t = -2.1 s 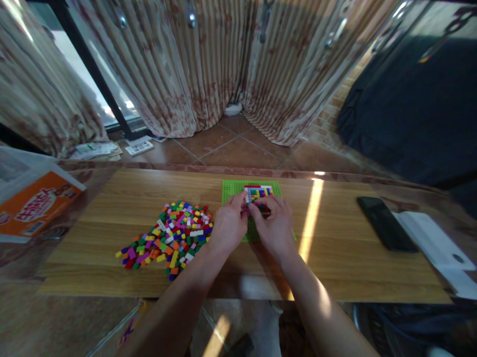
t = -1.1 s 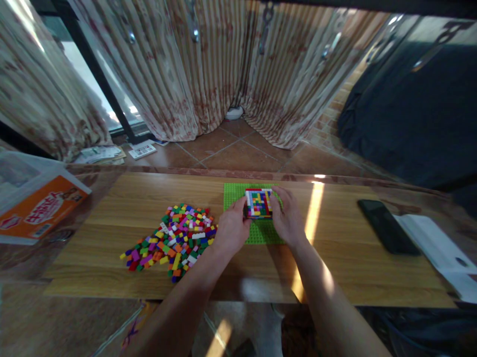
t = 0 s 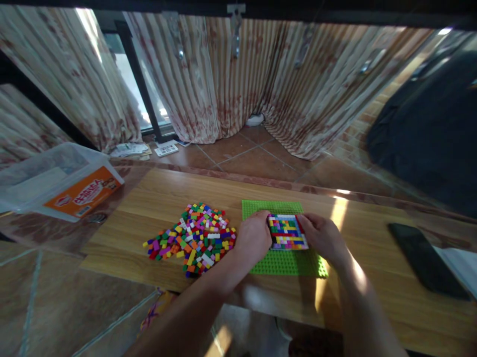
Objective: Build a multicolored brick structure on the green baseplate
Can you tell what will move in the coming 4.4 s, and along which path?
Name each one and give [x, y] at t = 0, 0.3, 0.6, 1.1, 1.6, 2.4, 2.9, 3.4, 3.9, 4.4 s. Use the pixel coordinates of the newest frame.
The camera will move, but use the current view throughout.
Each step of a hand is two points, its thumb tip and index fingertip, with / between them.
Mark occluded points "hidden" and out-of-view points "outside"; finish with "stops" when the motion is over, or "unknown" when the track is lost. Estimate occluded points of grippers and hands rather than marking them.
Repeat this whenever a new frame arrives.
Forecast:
left hand: [264, 223]/[272, 217] [260, 222]/[269, 214] [228, 195]/[234, 187] [217, 191]/[221, 186] [219, 191]/[224, 186] [204, 187]/[209, 181] [192, 184]/[195, 177] [156, 203]/[155, 211] [174, 223]/[180, 221] [197, 217]/[198, 222]
right hand: [297, 216]/[292, 223] [300, 216]/[296, 213] [247, 240]/[241, 237] [202, 280]/[204, 279] [215, 245]/[211, 248] [214, 237]/[210, 236] [214, 243]/[215, 237] [217, 262]/[218, 265] [219, 249]/[213, 252] [226, 238]/[218, 235]

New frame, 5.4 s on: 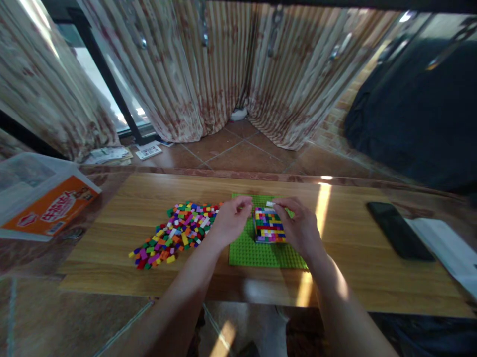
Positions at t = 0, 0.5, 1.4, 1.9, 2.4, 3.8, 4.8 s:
long white brick: [270, 204] [262, 208] [260, 210] [259, 213] stops
right hand: [277, 205]/[271, 204] [266, 209]/[263, 210] [260, 216]/[258, 205] [258, 219]/[257, 209] [257, 217]/[256, 210] [256, 218]/[253, 210] [260, 209]/[256, 206]

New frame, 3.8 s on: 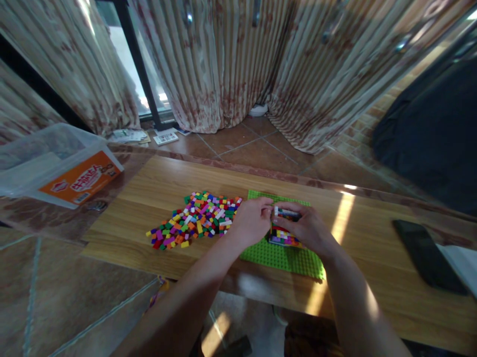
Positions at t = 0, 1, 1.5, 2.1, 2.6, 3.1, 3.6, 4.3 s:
small orange brick: hidden hidden hidden hidden hidden [225, 226] [253, 210] [284, 203]
left hand: [269, 211]/[277, 205] [267, 210]/[273, 202] [269, 210]/[276, 208] [267, 214]/[272, 211] [223, 180]/[227, 173] [220, 179]/[225, 173] [258, 197]/[254, 209] [261, 206]/[263, 203]
right hand: [273, 217]/[270, 209] [279, 208]/[274, 205] [272, 206]/[271, 208] [278, 206]/[277, 208] [227, 235]/[222, 227] [225, 227]/[220, 226] [253, 215]/[249, 210] [287, 203]/[283, 200]

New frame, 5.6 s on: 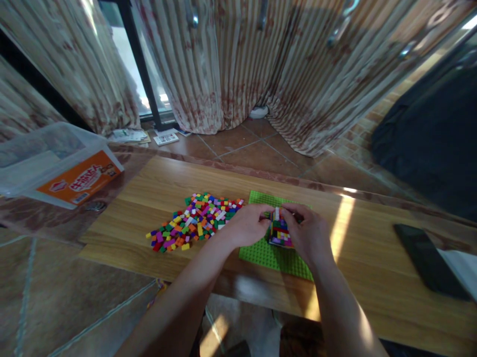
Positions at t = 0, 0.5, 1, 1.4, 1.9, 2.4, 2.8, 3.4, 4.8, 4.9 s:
small dark green brick: hidden hidden [267, 215] [266, 206] [271, 205] [286, 207] [288, 211] [284, 212] [274, 208] [275, 208]
left hand: [266, 222]/[279, 216] [267, 222]/[279, 215] [267, 221]/[279, 213] [263, 211]/[274, 202] [267, 208]/[276, 205] [267, 206]/[272, 207] [264, 208]/[270, 208] [267, 211]/[273, 211] [270, 210]/[280, 198] [272, 209]/[281, 198]
right hand: [284, 210]/[280, 209] [286, 210]/[279, 210] [285, 209]/[278, 210] [282, 209]/[275, 207] [275, 210]/[271, 211] [289, 207]/[287, 207] [290, 212]/[285, 213] [288, 210]/[280, 210] [278, 213]/[273, 204] [280, 213]/[274, 206]

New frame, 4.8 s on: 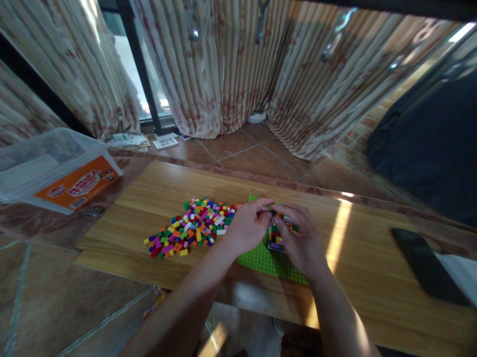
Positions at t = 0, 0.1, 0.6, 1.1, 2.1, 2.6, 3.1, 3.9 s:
small dark green brick: [273, 213] [273, 213] [285, 214] [285, 218] stops
left hand: [269, 215]/[279, 203] [270, 214]/[280, 203] [266, 209]/[272, 204] [268, 216]/[272, 210] [270, 221]/[278, 218] [261, 210]/[267, 204] [226, 184]/[231, 178] [230, 186]/[235, 182]
right hand: [277, 218]/[271, 209] [279, 219]/[272, 211] [290, 216]/[286, 214] [288, 219]/[286, 219] [285, 219]/[285, 219] [294, 213]/[294, 211] [236, 239]/[229, 239] [218, 249]/[214, 250]

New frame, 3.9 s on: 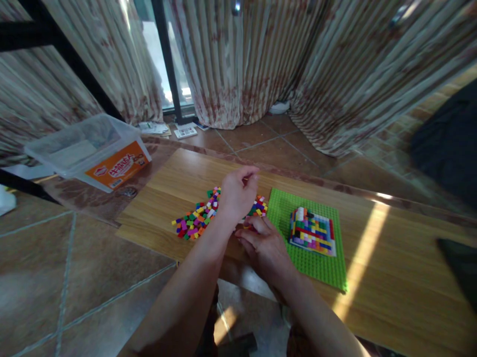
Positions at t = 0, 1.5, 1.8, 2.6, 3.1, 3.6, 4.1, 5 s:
left hand: [255, 176]/[260, 172] [278, 197]/[284, 195] [278, 198]/[284, 194] [292, 209]/[294, 207] [298, 217]/[300, 212] [297, 215]/[298, 208] [297, 216]/[299, 219] [240, 199]/[247, 201]
right hand: [239, 237]/[235, 237] [318, 211]/[302, 206] [319, 209]/[308, 200] [308, 207]/[305, 207] [306, 208]/[302, 213] [306, 218]/[304, 211] [305, 216]/[302, 212] [319, 206]/[317, 205]

